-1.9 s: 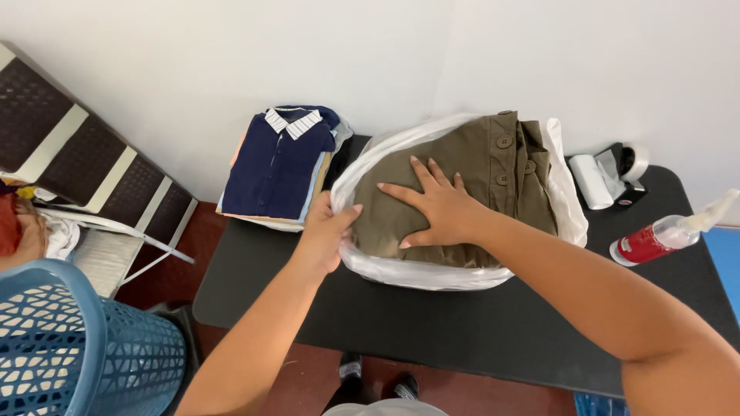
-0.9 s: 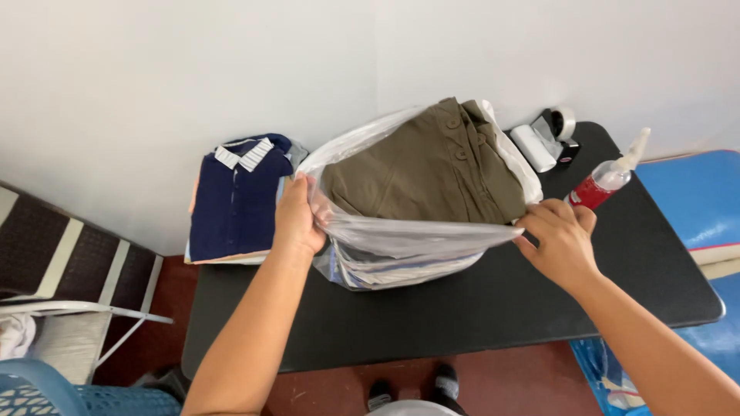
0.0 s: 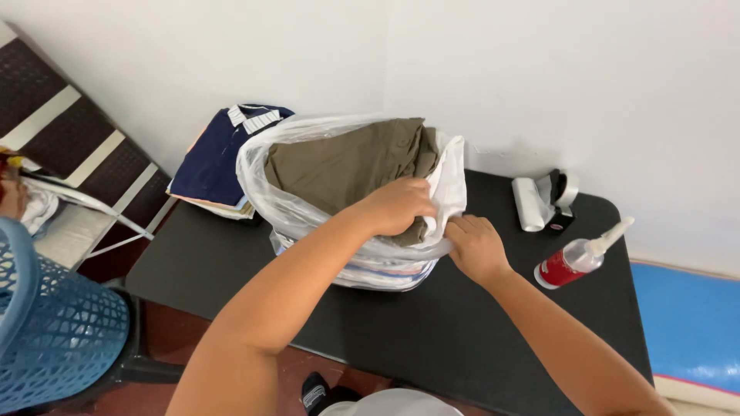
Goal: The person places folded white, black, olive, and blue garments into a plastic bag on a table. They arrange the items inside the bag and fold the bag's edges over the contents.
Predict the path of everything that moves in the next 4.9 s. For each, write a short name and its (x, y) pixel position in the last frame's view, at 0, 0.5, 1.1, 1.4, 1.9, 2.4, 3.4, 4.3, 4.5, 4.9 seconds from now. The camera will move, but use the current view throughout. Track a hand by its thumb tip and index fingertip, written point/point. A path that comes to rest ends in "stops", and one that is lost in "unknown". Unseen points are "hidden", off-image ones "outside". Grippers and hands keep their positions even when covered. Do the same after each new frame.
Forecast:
clear plastic bag: (358, 252) (368, 257) (375, 249) (371, 260) (360, 249) (353, 267) (366, 229) (343, 228) (341, 222) (359, 212)
folded olive garment: (353, 171) (349, 174) (326, 159) (324, 155) (280, 112) (280, 112) (280, 112) (361, 152) stops
left hand: (417, 205)/(432, 217) (424, 226)/(435, 227) (421, 180)/(425, 149) (422, 160)/(422, 152) (283, 153)/(278, 133) (254, 145)/(256, 138) (266, 83)/(257, 91) (253, 83)/(267, 90) (267, 96)/(269, 87) (266, 102)/(247, 79)
right hand: (451, 237)/(449, 234) (469, 210)/(460, 200) (485, 131)/(473, 135) (464, 167)/(457, 173) (413, 101)/(440, 136) (436, 174)/(440, 173) (466, 149)/(476, 147) (285, 186)/(284, 156) (298, 169)/(305, 176) (405, 232)/(407, 221)

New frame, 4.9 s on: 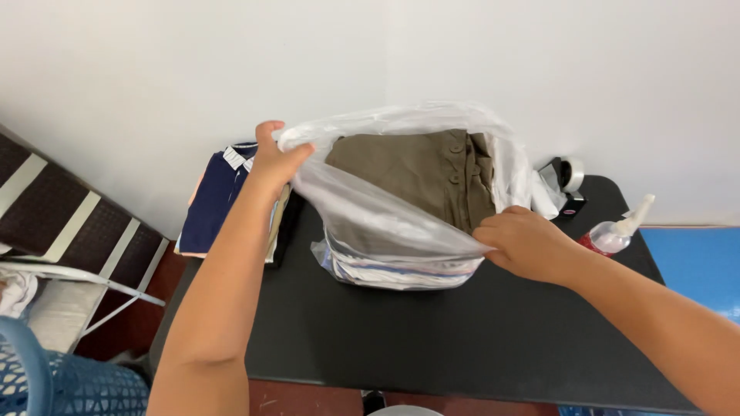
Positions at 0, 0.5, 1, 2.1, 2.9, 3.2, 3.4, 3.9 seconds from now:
clear plastic bag: (405, 237) (419, 235) (431, 235) stops
folded shirt stack with navy striped-collar shirt on top: (220, 202) (220, 202) (220, 202) (234, 191) (249, 202) (246, 203) (243, 200) (231, 210)
left hand: (307, 145)/(279, 124) (364, 230)/(371, 222) (313, 253)/(301, 201) (222, 254)/(213, 233) (218, 254)/(227, 266) (213, 249)/(231, 265) (211, 249)/(229, 266) (215, 250)/(220, 249)
right hand: (490, 258)/(488, 245) (513, 233)/(504, 227) (392, 292)/(367, 254) (251, 240)/(248, 227) (255, 265)/(235, 242) (246, 257)/(236, 241) (245, 249)/(234, 238) (198, 277)/(203, 241)

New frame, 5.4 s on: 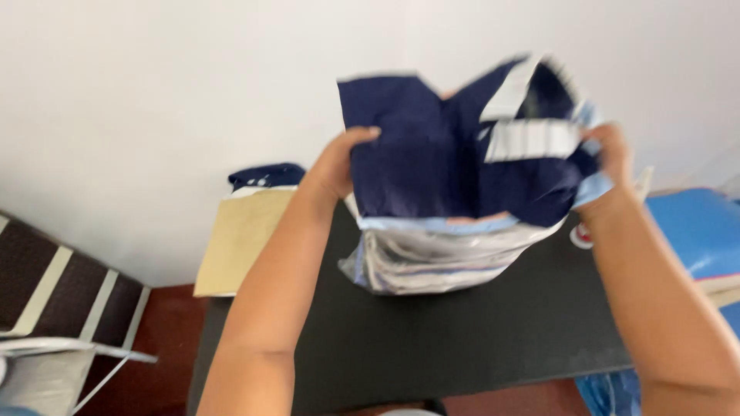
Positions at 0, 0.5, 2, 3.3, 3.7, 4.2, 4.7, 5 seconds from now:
clear plastic bag: (434, 257) (434, 257) (425, 268) (413, 242) (442, 239) (455, 238) (468, 251) (462, 254)
folded shirt stack with navy striped-collar shirt on top: (462, 156) (481, 162) (464, 180) (510, 162) (510, 162) (510, 162) (475, 165) (482, 161)
left hand: (369, 137)/(384, 137) (387, 150)/(373, 142) (353, 201)/(334, 186) (331, 166)/(327, 183) (342, 181)/(339, 188) (396, 181)/(391, 134) (544, 151)/(531, 111) (551, 167)/(541, 124)
right hand: (592, 135)/(572, 133) (528, 150)/(535, 137) (397, 215)/(385, 175) (486, 269)/(478, 244) (558, 217)/(562, 198) (595, 184)/(588, 171) (556, 168)/(536, 144) (526, 146)/(528, 148)

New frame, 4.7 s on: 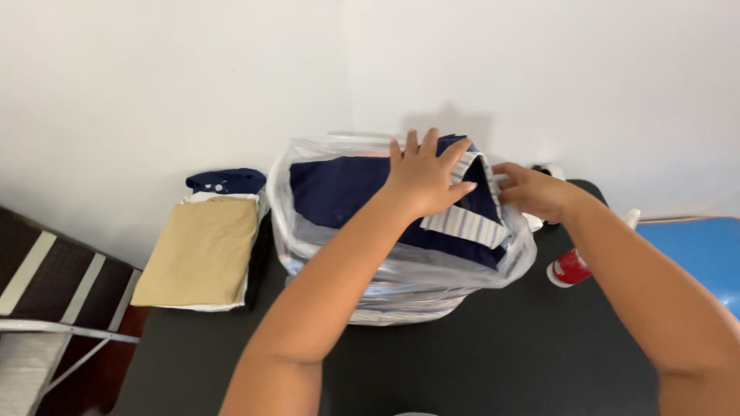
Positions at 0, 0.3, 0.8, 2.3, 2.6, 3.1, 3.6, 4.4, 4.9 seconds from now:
clear plastic bag: (416, 275) (407, 279) (400, 277) (407, 251) (399, 252) (396, 243) (379, 243) (372, 246) (421, 235)
folded shirt stack with navy striped-collar shirt on top: (382, 199) (404, 191) (406, 188) (386, 189) stops
left hand: (470, 187)/(464, 141) (488, 202)/(485, 154) (485, 204)/(490, 157) (330, 273)/(346, 244) (314, 193)/(292, 199) (291, 189)/(283, 129) (290, 180)/(297, 167) (265, 158)/(244, 155) (172, 233)/(163, 235)
right hand: (497, 203)/(486, 173) (485, 171)/(488, 173) (506, 142)/(501, 141) (498, 186)/(521, 174) (450, 201)/(457, 199) (447, 234)/(453, 236) (308, 187)/(310, 173) (353, 261)/(342, 221) (221, 317)/(211, 292)

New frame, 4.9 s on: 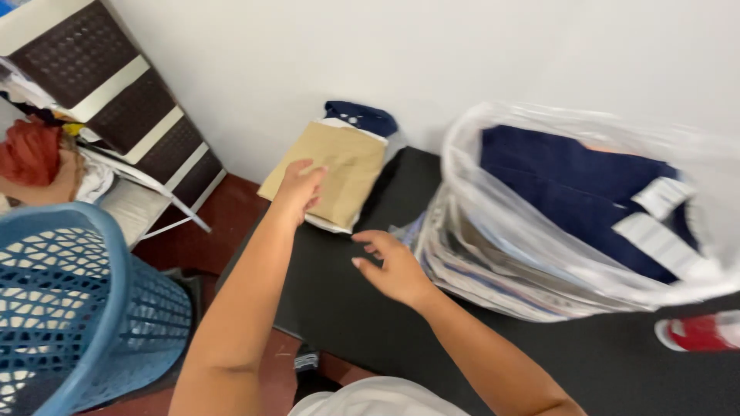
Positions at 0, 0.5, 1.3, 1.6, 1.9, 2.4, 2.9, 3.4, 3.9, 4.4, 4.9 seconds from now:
clear plastic bag: (543, 248) (543, 248) (543, 248) (543, 248) (543, 248) (543, 248) (543, 248) (543, 248) (543, 248) (543, 248) (511, 290)
folded clothes stack with tan garment on top: (333, 171) (348, 175) (336, 168) (329, 166) (328, 171) (257, 206) (320, 133) (592, 167) (578, 178) (570, 195) (583, 206)
left hand: (324, 168)/(308, 166) (307, 208)/(305, 218) (314, 200)/(309, 207) (312, 184)/(322, 192) (313, 194)/(307, 192) (214, 225)/(221, 218) (232, 129)/(249, 114) (517, 135)/(522, 135) (500, 168)/(494, 149) (511, 192)/(477, 162) (474, 161)/(482, 137)
right hand: (358, 266)/(355, 239) (366, 222)/(382, 231) (356, 202)/(354, 219) (343, 206)/(347, 211) (367, 211)/(339, 210) (346, 184)/(333, 174) (466, 181)/(460, 163) (692, 203)/(693, 173) (667, 220)/(681, 184) (665, 213)/(681, 224) (640, 183)/(680, 157)

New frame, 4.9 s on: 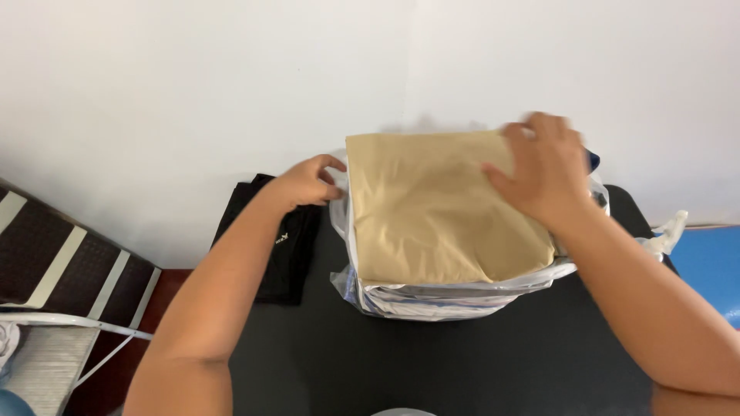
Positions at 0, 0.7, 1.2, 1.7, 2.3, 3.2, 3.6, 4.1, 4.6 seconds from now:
clear plastic bag: (439, 297) (426, 298) (424, 298) (427, 303) (406, 289) (404, 261) (425, 252) (473, 262) (456, 260)
folded clothes stack with tan garment on top: (449, 208) (442, 214) (447, 220) (463, 220) (446, 212) (439, 188) (439, 188) (419, 182) (426, 185)
left hand: (339, 196)/(343, 167) (355, 139)/(357, 144) (342, 214)/(335, 210) (349, 222)/(338, 220) (331, 229)/(324, 226) (314, 178)/(316, 178) (328, 182)/(327, 184) (558, 182)/(584, 171) (518, 208)/(567, 157)
right hand: (484, 172)/(508, 137) (405, 225)/(392, 179) (409, 219)/(399, 176) (393, 302)/(375, 224) (396, 263)/(363, 243) (480, 289)/(490, 272) (572, 254)/(581, 241) (606, 245)/(603, 252) (612, 179)/(596, 178)

